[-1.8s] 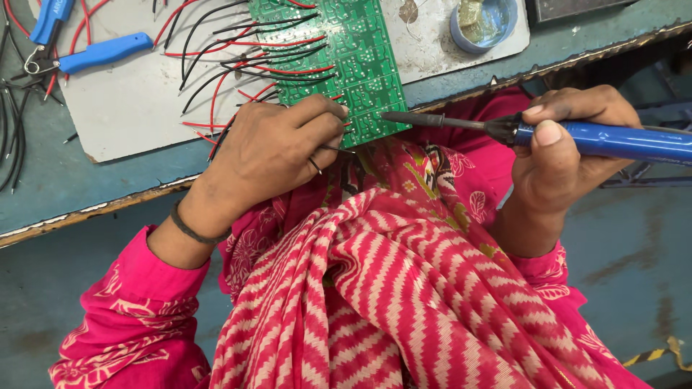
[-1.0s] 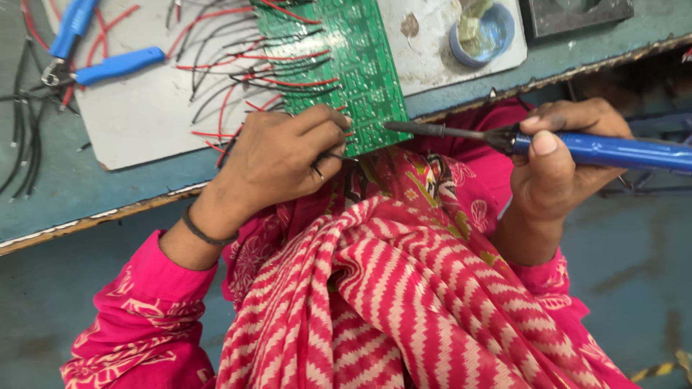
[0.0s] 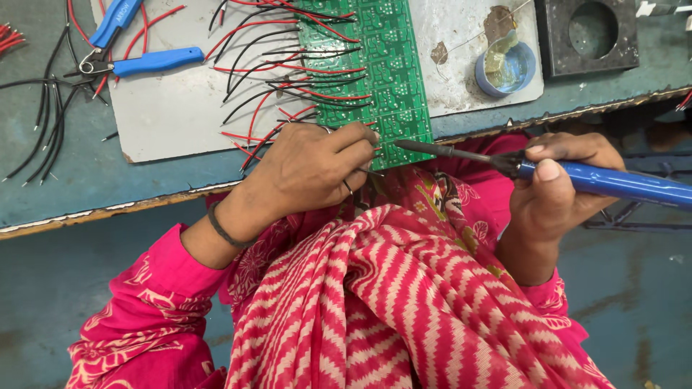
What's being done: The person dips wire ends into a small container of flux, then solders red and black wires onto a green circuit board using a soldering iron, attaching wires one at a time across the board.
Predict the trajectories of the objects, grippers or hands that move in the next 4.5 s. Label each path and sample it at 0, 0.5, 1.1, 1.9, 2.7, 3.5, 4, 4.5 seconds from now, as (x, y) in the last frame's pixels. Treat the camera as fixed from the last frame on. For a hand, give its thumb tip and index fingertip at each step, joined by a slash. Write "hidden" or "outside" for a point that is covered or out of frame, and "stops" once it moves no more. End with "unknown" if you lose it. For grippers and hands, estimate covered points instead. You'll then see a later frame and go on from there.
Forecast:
blue-handled soldering iron: (535, 172) (582, 152) (591, 139) (622, 148) (519, 121) hidden hidden (524, 122)
pair of short black wires: (370, 172) hidden hidden hidden hidden hidden (147, 114) (133, 124)
left hand: (362, 168)/(359, 155) (359, 171)/(363, 154) (345, 144)/(345, 132) (350, 34)/outside (366, 192)/(374, 194) (95, 74)/(100, 66) (162, 143)/(149, 114) (368, 193)/(379, 174)
right hand: (551, 163)/(570, 152) (616, 148)/(615, 142) (621, 139)/(618, 133) (651, 155)/(643, 148) (517, 165)/(532, 120) (603, 173)/(585, 172) (580, 156)/(571, 152) (516, 163)/(549, 125)

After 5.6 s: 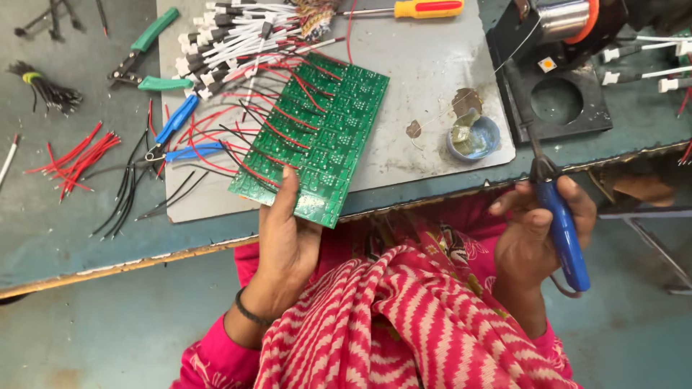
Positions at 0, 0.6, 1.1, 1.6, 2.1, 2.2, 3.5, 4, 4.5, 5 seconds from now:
blue-handled soldering iron: (544, 176) (643, 185) (634, 183) (620, 175) (577, 156) (575, 157) (597, 165) (533, 150) (571, 180) (551, 157)
green circuit board with wires: (311, 137) (243, 136) (309, 146) (303, 138) (312, 139) (319, 143) (326, 149) (328, 151) stops
left hand: (286, 171)/(294, 151) (187, 100)/(207, 78) (313, 67)/(302, 77) (313, 50)/(303, 13) (336, 234)/(344, 182) (347, 231)/(353, 185) (376, 123)/(358, 55) (372, 137)/(349, 76) unknown
right hand: (543, 218)/(566, 187) (631, 227)/(645, 202) (618, 232)/(598, 213) (612, 218)/(594, 196) (575, 197)/(601, 168) (575, 195)/(600, 169) (596, 206)/(624, 176) (538, 189)/(566, 159) (583, 210)/(554, 185) (536, 196)/(572, 171)

